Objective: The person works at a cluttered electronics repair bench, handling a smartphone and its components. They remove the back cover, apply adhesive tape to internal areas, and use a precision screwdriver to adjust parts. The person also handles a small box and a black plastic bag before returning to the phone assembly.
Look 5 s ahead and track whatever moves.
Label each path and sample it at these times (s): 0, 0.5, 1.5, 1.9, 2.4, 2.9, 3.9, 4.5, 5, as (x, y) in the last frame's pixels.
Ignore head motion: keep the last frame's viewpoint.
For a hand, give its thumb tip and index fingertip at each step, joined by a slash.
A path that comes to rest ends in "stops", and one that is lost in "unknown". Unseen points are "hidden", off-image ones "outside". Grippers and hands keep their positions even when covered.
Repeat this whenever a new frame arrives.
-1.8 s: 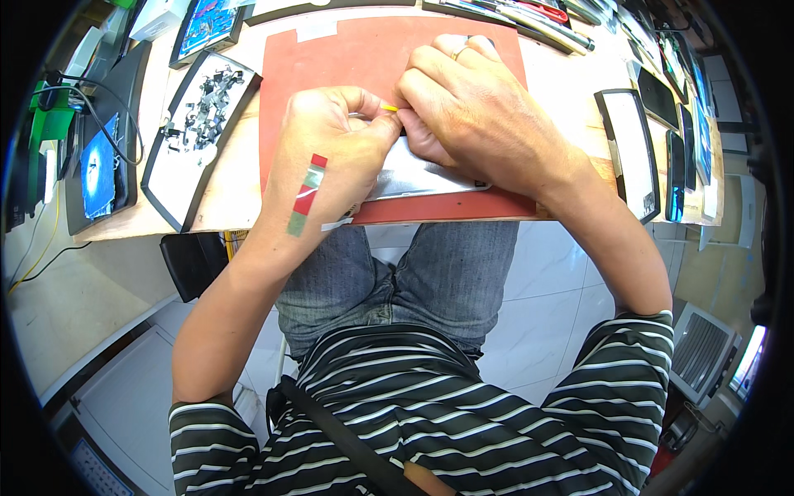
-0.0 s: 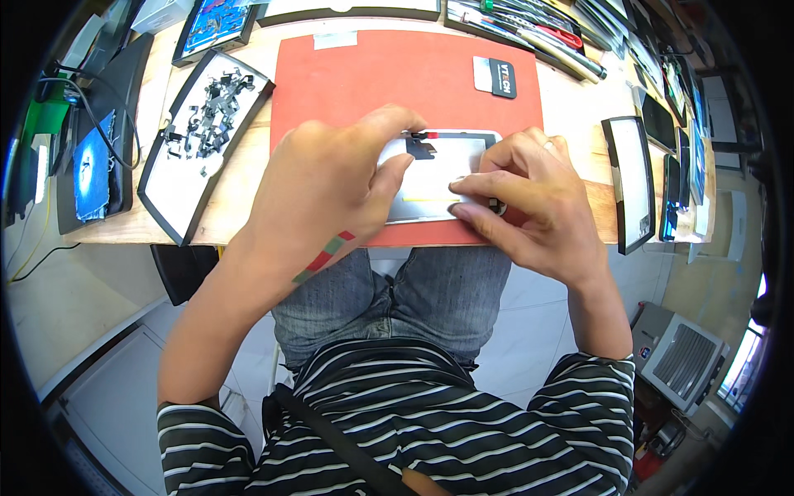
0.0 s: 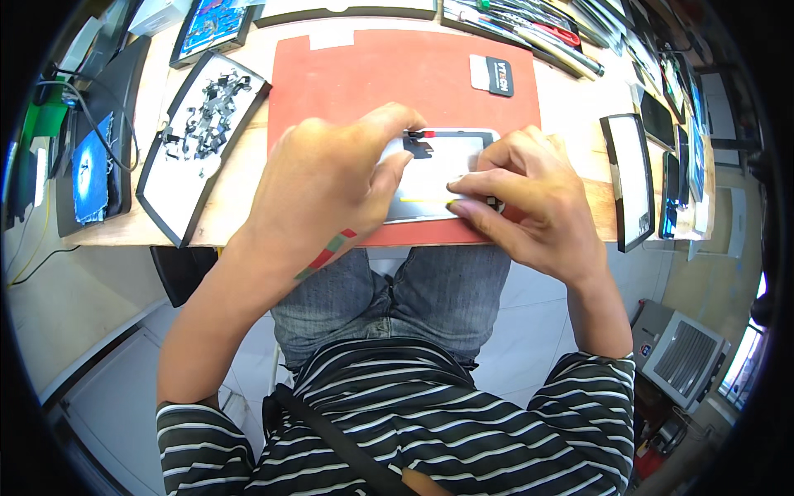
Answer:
thin yellow stick: (426, 200) (426, 148) (416, 139) (411, 141) (412, 140) (407, 139) stops
left hand: (400, 154)/(408, 125) (399, 124)/(389, 131) (371, 191)/(407, 139) (399, 206)/(406, 148) (401, 210)/(406, 145) (406, 211)/(407, 150) (419, 210)/(402, 147) stops
right hand: (465, 211)/(463, 191) (460, 156)/(472, 149) (447, 142)/(461, 133) (448, 143)/(459, 132) (452, 151)/(452, 131) (448, 152)/(422, 133) (454, 154)/(425, 134) (444, 146)/(429, 131) (448, 152)/(422, 136)

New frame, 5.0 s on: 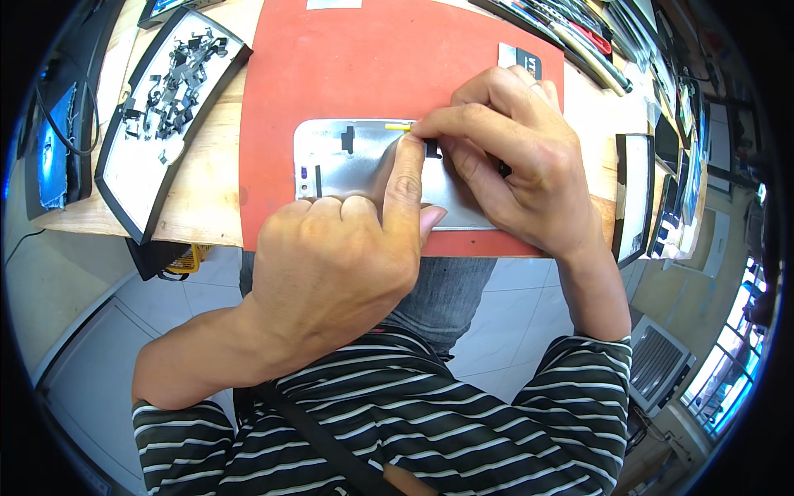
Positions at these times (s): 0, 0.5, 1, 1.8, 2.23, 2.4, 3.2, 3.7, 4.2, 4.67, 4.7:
left hand: (417, 216)/(407, 135) (417, 213)/(404, 135) (418, 212)/(406, 137) (410, 206)/(394, 137) (407, 202)/(395, 135) (417, 201)/(399, 133) (419, 186)/(401, 121) (419, 198)/(395, 132) (419, 193)/(400, 123) stops
right hand: (458, 150)/(432, 129) (467, 150)/(447, 133) (464, 146)/(448, 128) (428, 135)/(440, 121) (426, 132)/(441, 117) (428, 126)/(446, 115) (438, 122)/(457, 112) (429, 123)/(461, 123) (430, 129)/(457, 122) (428, 119)/(457, 117) (428, 120)/(456, 116)

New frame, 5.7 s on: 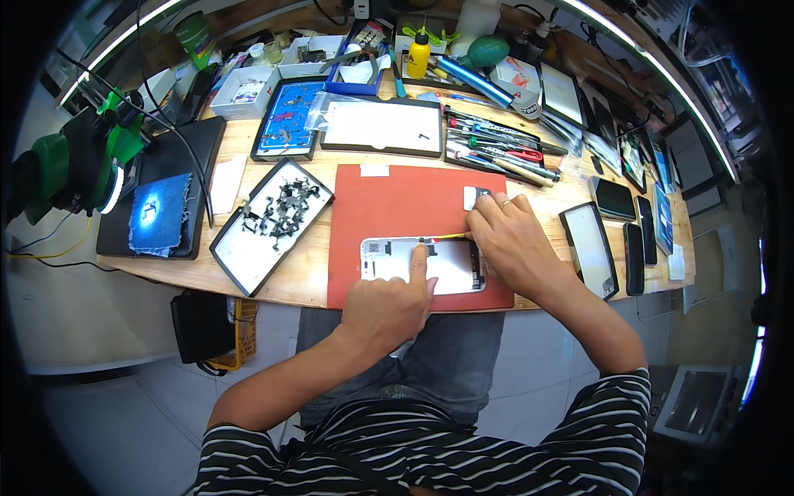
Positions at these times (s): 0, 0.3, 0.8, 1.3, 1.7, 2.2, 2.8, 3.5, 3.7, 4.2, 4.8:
phone screen assembly with silver backplate: (423, 265) (423, 265) (423, 265) (425, 267) (429, 271) (432, 272) (361, 123) (394, 119) (392, 126) stops
thin yellow stick: (448, 236) (468, 161) (423, 118) hidden hidden hidden hidden hidden hidden hidden hidden
white smartphone with handwriting on its back: (646, 229) (646, 229) (646, 229) (646, 229) (646, 229) (646, 229) (646, 229) (639, 226) (638, 225) (668, 202) (438, 244)
left hand: (430, 284)/(420, 246) (429, 289)/(419, 248) (415, 312)/(408, 266) (384, 300)/(402, 202) (419, 292)/(408, 261) (416, 280)/(406, 268) (363, 106)/(350, 110) (412, 121)/(404, 96) (420, 140)/(416, 107) (450, 209)/(464, 149) (408, 208)/(402, 193)
right hand: (474, 235)/(479, 227) (489, 164)/(492, 165) (436, 110)/(439, 113) (482, 252)/(491, 220) (472, 269)/(480, 259) (475, 275)/(480, 260) (656, 253)/(662, 250) (631, 227)/(647, 237) (630, 221)/(648, 224) (688, 198)/(663, 181) (471, 223)/(430, 228)

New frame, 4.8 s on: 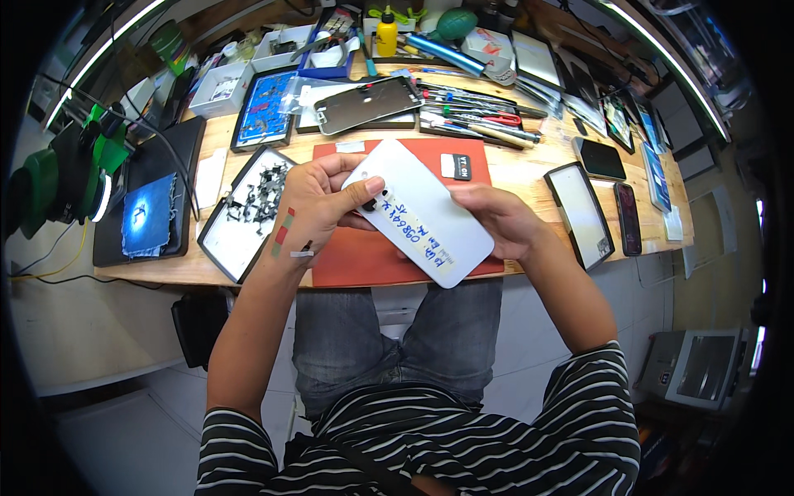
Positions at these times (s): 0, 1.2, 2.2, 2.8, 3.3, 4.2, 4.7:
white smartphone with handwriting on its back: (419, 213) (399, 225) (403, 226) (403, 233) (391, 227) (374, 207) (387, 220)
silver precision screwdriver: hidden hidden (523, 182) (548, 203) (533, 233) (551, 201) (524, 215)
left hand: (381, 177)/(378, 165) (436, 289)/(446, 215) (409, 277)/(405, 196) (400, 270)/(430, 175) (396, 266)/(417, 171) (391, 235)/(397, 142) (386, 254)/(412, 161)
right hand: (448, 187)/(411, 199) (521, 128)/(526, 129) (520, 182)/(532, 158) (567, 200)/(577, 192) (550, 240)/(577, 225) (575, 196)/(576, 194) (547, 214)/(557, 201)

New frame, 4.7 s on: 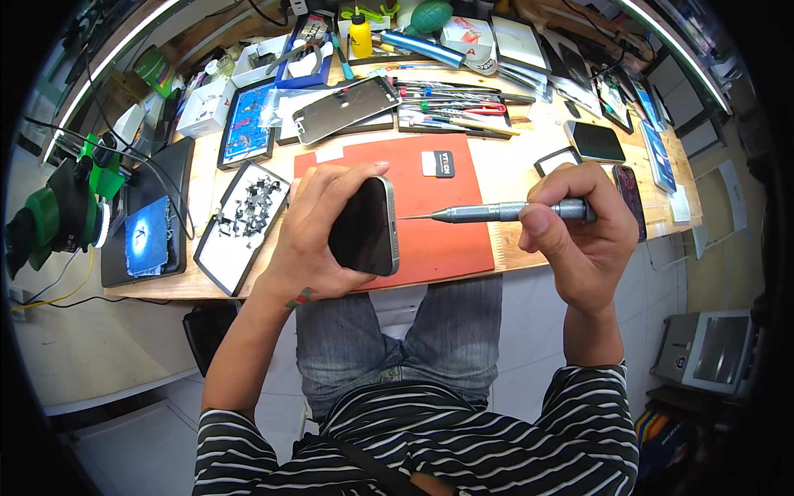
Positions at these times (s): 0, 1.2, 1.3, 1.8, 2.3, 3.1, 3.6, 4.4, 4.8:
white smartphone with handwriting on its back: (363, 227) (325, 266) (338, 277) (345, 250) (348, 211) (381, 216) (380, 218) (376, 210) (342, 217)
silver precision screwdriver: (502, 212) (509, 187) stops
small thin gray metal blade: hidden hidden hidden hidden (392, 110) (380, 188) (376, 189) (371, 192) (438, 182)
left hand: (369, 259)/(380, 165) (382, 324)/(311, 233) (391, 325)/(338, 254) (398, 284)/(350, 185) (390, 258)/(356, 146) (408, 258)/(387, 147) (409, 257)/(386, 149) (406, 259)/(375, 146) (371, 235)/(360, 201)
right hand: (521, 212)/(534, 196) (591, 109)/(594, 111) (571, 99)/(572, 102) (339, 157)/(346, 147) (401, 116)/(389, 95) (403, 201)/(389, 165) (399, 199)/(388, 171) (390, 203)/(379, 167) (448, 192)/(444, 157)

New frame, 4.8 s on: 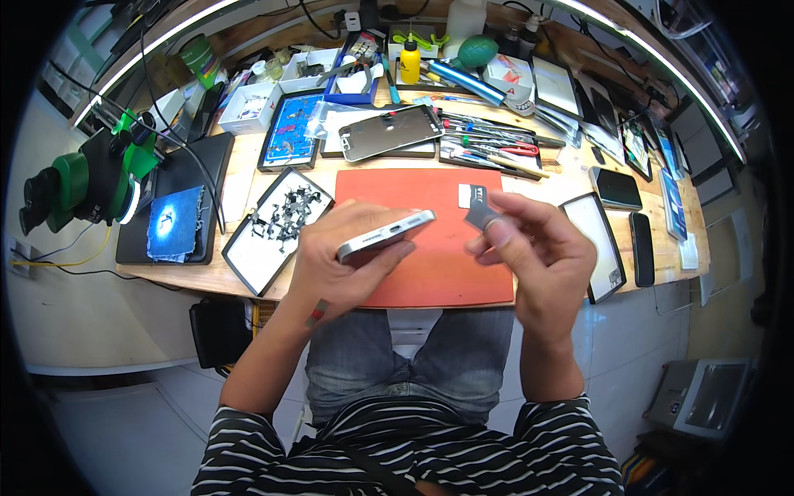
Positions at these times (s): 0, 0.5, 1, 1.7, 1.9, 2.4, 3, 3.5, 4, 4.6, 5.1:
white smartphone with handwriting on its back: (385, 237) (399, 250) (401, 252) (401, 243) (374, 229) (376, 188) (394, 236) (398, 240) (405, 245) (413, 251) (412, 253)
silver precision screwdriver: (537, 227) (537, 227) (537, 227) (537, 227) (537, 227) (537, 227) (528, 250) (543, 245) (535, 258) (518, 253) (517, 251)
small thin gray metal blade: (481, 217) (430, 235) (420, 232) (492, 211) (537, 158) hidden hidden hidden hidden hidden hidden
left hand: (408, 257)/(403, 224) (404, 246)/(412, 197) (399, 247)/(409, 200) (403, 241)/(414, 195) (397, 231)/(399, 194) (418, 213)/(358, 137) (396, 277)/(404, 178) (381, 278)/(409, 193) (388, 281)/(419, 201) (397, 278)/(430, 213) (394, 280)/(425, 215)
right hand: (490, 227)/(488, 195) (440, 253)/(447, 222) (431, 247)/(435, 222) (509, 220)/(487, 191) (548, 161)/(544, 151) (545, 182)/(553, 182) (545, 252)/(545, 243) (548, 253)/(562, 225) (537, 262)/(549, 241) (528, 241)/(525, 239) (530, 237)/(524, 236)

